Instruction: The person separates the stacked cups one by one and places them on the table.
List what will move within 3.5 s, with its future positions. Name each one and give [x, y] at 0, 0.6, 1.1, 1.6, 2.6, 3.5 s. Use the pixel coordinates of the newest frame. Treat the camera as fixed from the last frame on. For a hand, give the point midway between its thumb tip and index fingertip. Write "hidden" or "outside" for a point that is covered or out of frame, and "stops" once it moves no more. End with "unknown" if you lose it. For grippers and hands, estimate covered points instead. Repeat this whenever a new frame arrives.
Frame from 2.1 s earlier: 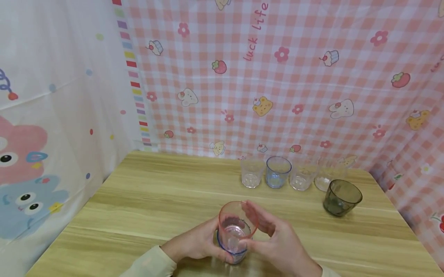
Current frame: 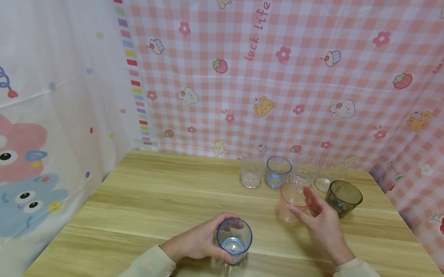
pink transparent cup: [293, 202] [303, 200] [306, 198] stops
blue transparent cup: [234, 241] [234, 241] [234, 241] [234, 240] [256, 226] [278, 201]
left hand: [236, 234] [236, 233] [236, 233] [237, 233] [257, 218] [276, 192]
right hand: [295, 193] [304, 190] [309, 190] stops

